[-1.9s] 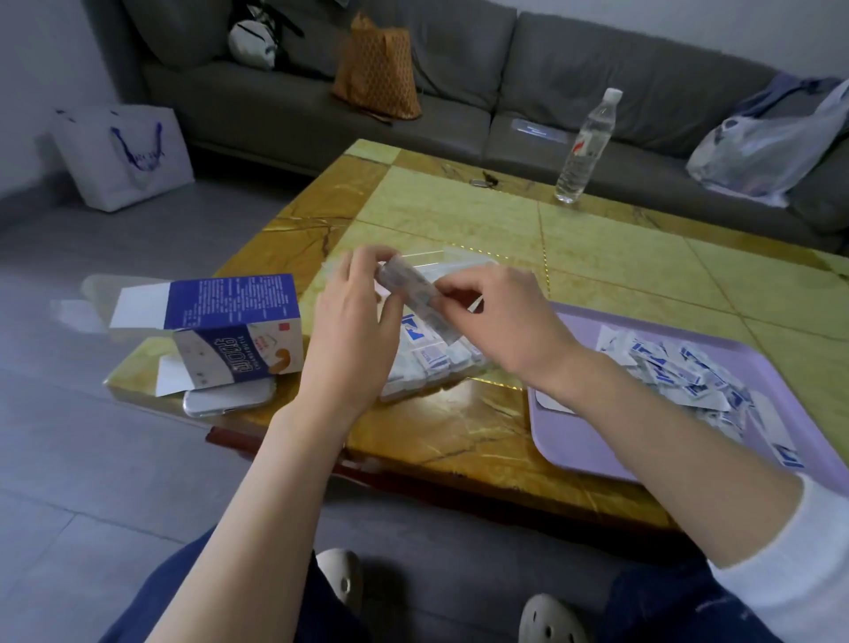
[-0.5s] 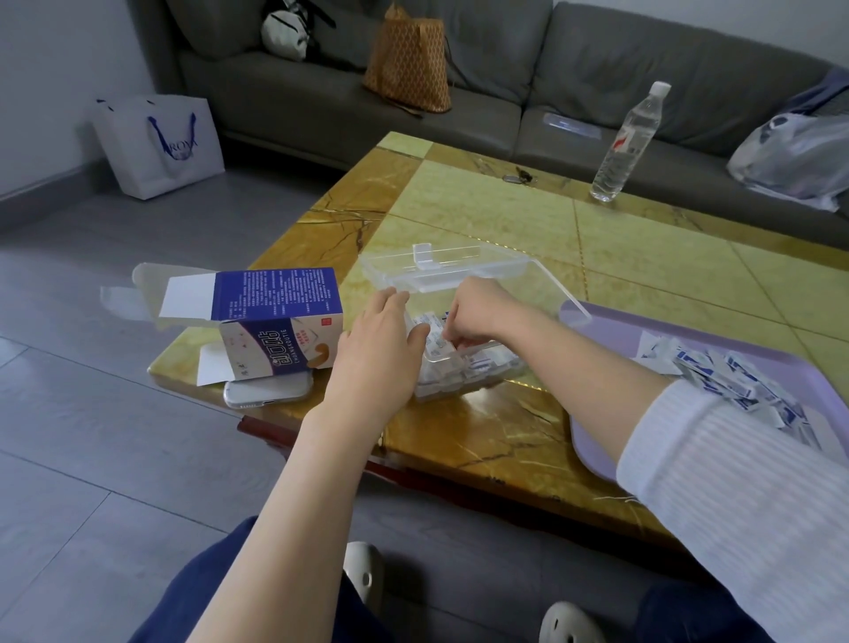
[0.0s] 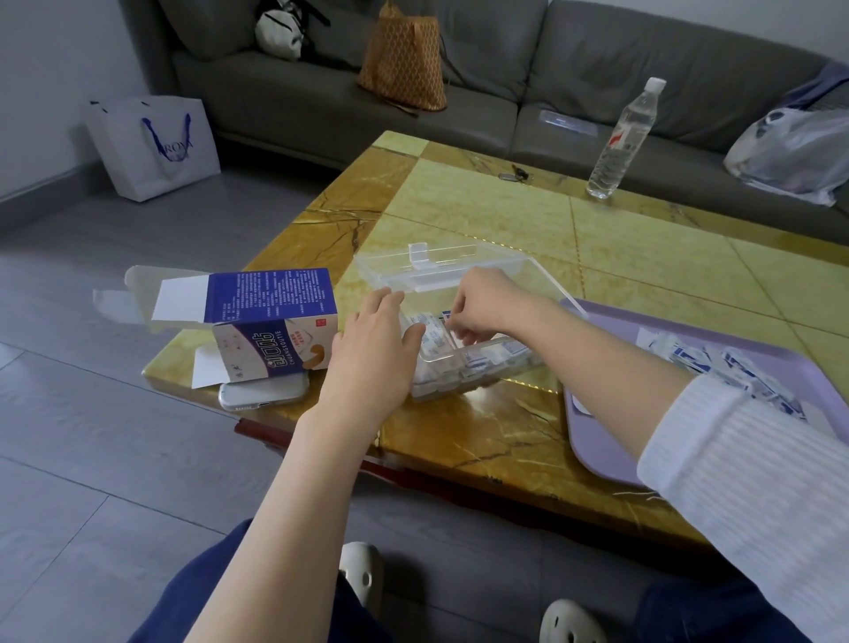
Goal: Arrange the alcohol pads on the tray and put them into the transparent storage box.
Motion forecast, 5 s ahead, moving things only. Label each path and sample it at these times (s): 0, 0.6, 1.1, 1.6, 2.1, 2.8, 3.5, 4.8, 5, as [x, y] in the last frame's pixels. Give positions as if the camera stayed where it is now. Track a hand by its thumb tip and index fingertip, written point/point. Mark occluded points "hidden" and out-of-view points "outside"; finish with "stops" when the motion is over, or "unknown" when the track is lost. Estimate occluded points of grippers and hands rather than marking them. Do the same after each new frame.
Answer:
stack of white and blue alcohol pads: [454, 337] [458, 338] [480, 330] stops
stack of white and blue alcohol pads: hidden hidden hidden hidden [694, 372] [716, 344] [628, 363] [619, 392] [614, 391]
left hand: [419, 318]/[402, 278] [419, 317]/[402, 277] [420, 318]/[403, 277] [506, 323]/[521, 294] [628, 399]/[636, 365] [637, 385]/[629, 370] [598, 341]/[611, 344] [621, 394]/[596, 389] [596, 394]/[589, 377]
right hand: [449, 322]/[458, 328] [457, 307]/[475, 324] [454, 303]/[464, 319] [561, 297]/[554, 289] [662, 389]/[697, 361] [716, 345]/[717, 364] [603, 406]/[611, 340] [628, 396]/[605, 371] [625, 394]/[602, 380]

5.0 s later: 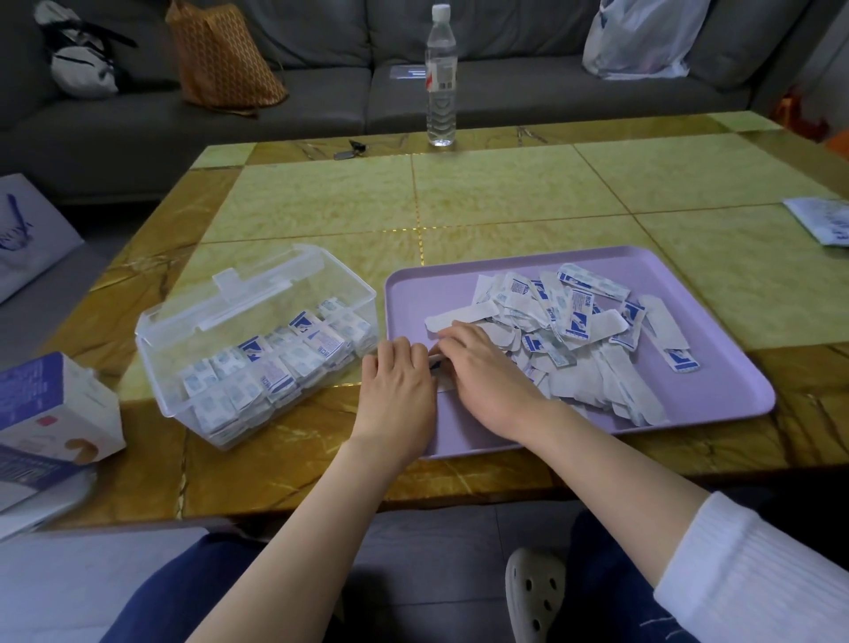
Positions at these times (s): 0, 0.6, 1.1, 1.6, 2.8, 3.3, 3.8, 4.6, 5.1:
stack of white and blue alcohol pads: [436, 361] [411, 352] [335, 345] [238, 280] [297, 341] [319, 332] stops
left hand: [423, 369]/[417, 352] [372, 359]/[392, 341] [315, 338]/[315, 344] [174, 339]/[142, 292] [158, 361]/[128, 321] [154, 349]/[129, 311] [338, 374]/[354, 353] [434, 367]/[433, 344] [453, 369]/[452, 344]
right hand: [454, 358]/[434, 350] [428, 356]/[405, 347] [348, 346]/[333, 337] [250, 282]/[256, 296] [300, 326]/[308, 334] [289, 281]/[298, 305] [414, 302]/[413, 294] [485, 310]/[486, 288] [507, 319]/[508, 299]

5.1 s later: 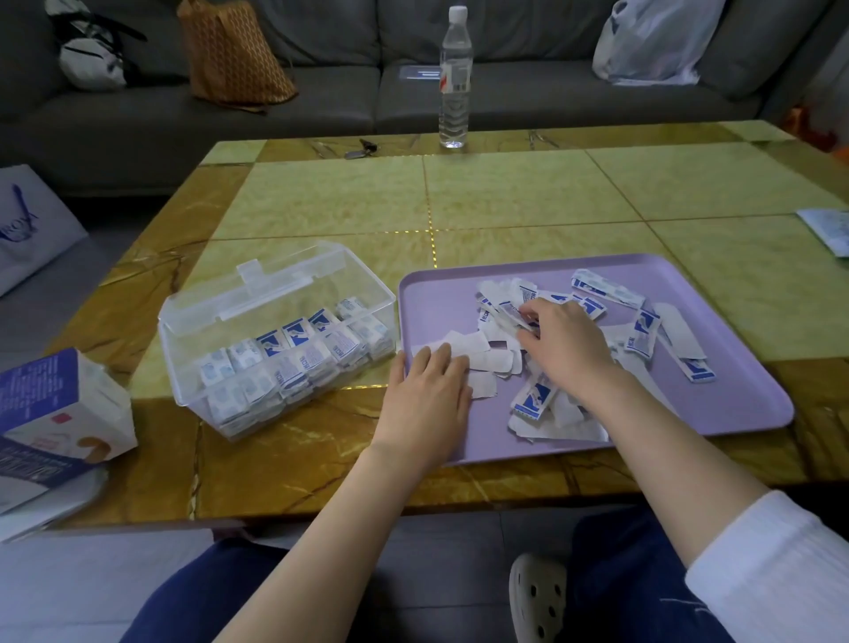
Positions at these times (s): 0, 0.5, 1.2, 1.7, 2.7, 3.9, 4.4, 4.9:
stack of white and blue alcohol pads: [512, 318] [471, 335] [463, 362] [459, 359] [449, 357] [390, 338] [322, 340] [313, 276]
left hand: [470, 374]/[467, 348] [465, 370]/[466, 348] [440, 361]/[449, 342] [435, 382]/[437, 352] [425, 385]/[422, 372] [387, 324]/[388, 324] [312, 313]/[312, 306] [292, 329]/[287, 313]
right hand: [523, 324]/[523, 304] [480, 336]/[486, 305] [475, 358]/[454, 354] [479, 369]/[452, 337] [468, 360]/[445, 336] [414, 350]/[397, 337] [372, 346]/[355, 344] [341, 278]/[333, 276]

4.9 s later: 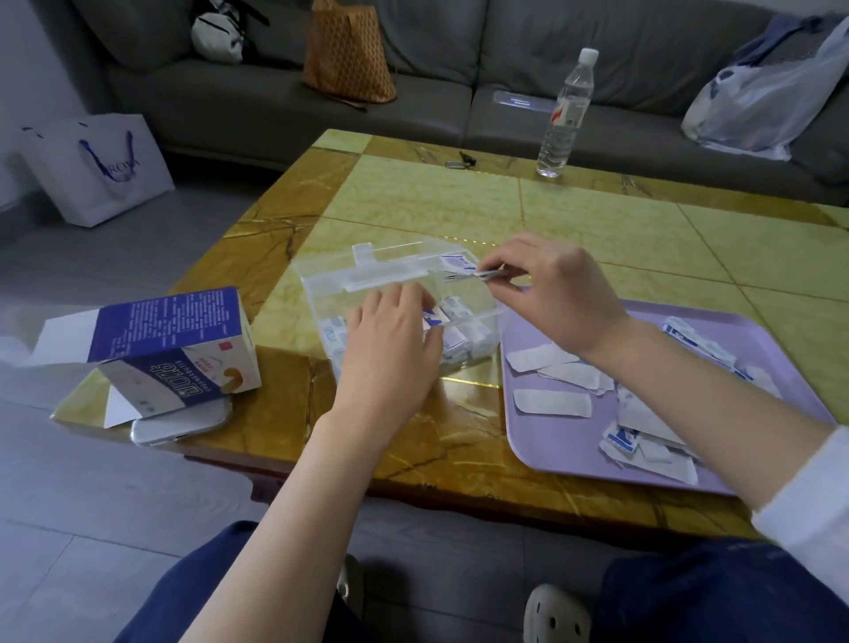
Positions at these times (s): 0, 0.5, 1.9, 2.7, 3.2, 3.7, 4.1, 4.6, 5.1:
stack of white and blue alcohol pads: [471, 269] [452, 283] [451, 320] [451, 316] [468, 316] stops
stack of white alcohol pads: hidden hidden hidden hidden hidden [606, 335] [583, 339] [573, 336] [568, 342]
left hand: [437, 313]/[431, 297] [430, 317]/[435, 318] [433, 317]/[440, 315] [437, 313]/[440, 316] [435, 314]/[441, 308] [541, 376]/[547, 358] [560, 382]/[546, 370] [559, 377]/[553, 355] [558, 375]/[553, 352]
right hand: [491, 276]/[482, 272] [465, 286]/[456, 286] [457, 308]/[455, 323] [448, 300]/[455, 313] [463, 247]/[459, 252] [594, 344]/[627, 331] [574, 364]/[598, 327] [572, 348]/[609, 318] [566, 362]/[602, 358]

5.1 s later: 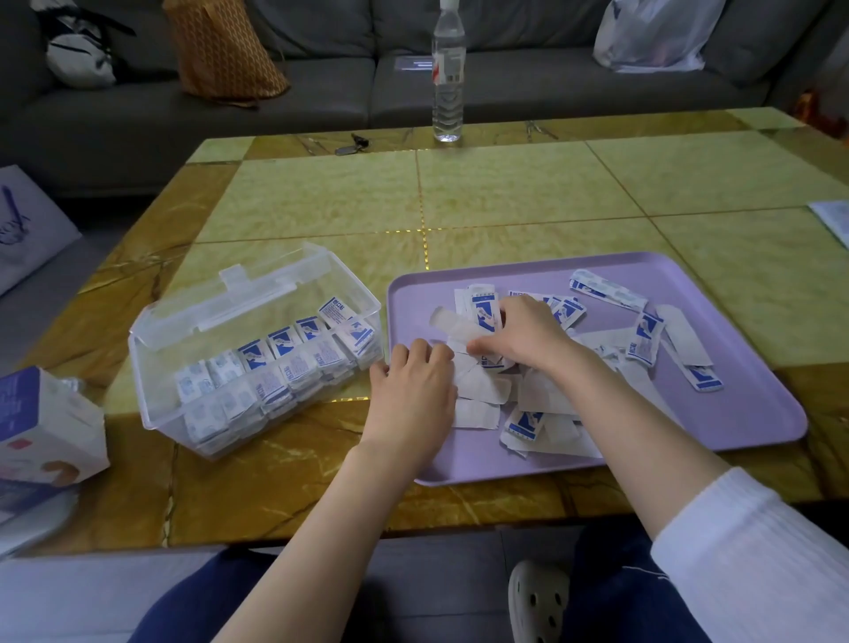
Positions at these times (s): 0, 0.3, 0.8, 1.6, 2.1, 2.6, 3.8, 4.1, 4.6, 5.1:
stack of white alcohol pads: [462, 327] [464, 332] [459, 336] [441, 379] [453, 364] [450, 376] [439, 383] [433, 382] [424, 364] [363, 376]
left hand: [449, 369]/[445, 343] [451, 375]/[444, 348] [447, 373]/[443, 355] [421, 367]/[428, 360] [410, 370]/[415, 369] [412, 372]/[417, 349] [413, 391]/[414, 372] [423, 389]/[416, 367] [387, 382]/[410, 354] [329, 355]/[332, 368]
right hand: [466, 348]/[498, 337] [468, 354]/[504, 307] [466, 353]/[493, 340] [446, 382]/[437, 363] [493, 357]/[480, 370] [499, 362]/[447, 347] [456, 380]/[427, 362] [450, 383]/[425, 374] [457, 379]/[430, 368] [367, 370]/[367, 363]

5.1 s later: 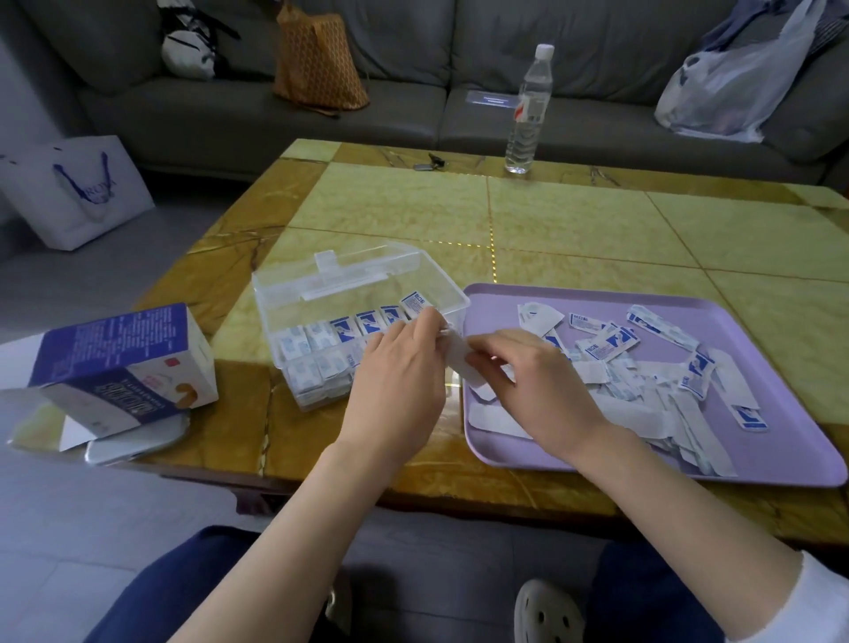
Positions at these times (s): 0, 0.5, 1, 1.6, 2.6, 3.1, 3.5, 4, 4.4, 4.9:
stack of white alcohol pads: [460, 355] [367, 260] [351, 317] [347, 341] [353, 341] stops
bunch of white and blue alcohol pads: [540, 320] hidden hidden hidden hidden [536, 315] [550, 286] [522, 354] [520, 366] [528, 359]
left hand: [436, 333]/[439, 344] [293, 300]/[294, 267] [263, 330]/[249, 295] [266, 332]/[249, 295] [374, 351]/[389, 322] [488, 387]/[485, 366] [499, 373]/[490, 354] [512, 354]/[501, 299] [494, 361]/[487, 363] [477, 341]/[474, 360]
right hand: [466, 351]/[458, 347] [379, 271]/[367, 259] [367, 315]/[375, 313] [350, 317]/[360, 326] [495, 309]/[502, 314] [507, 330]/[567, 293] [533, 299]/[550, 286] [532, 362]/[529, 361] [533, 364]/[515, 357] [549, 349]/[541, 348]

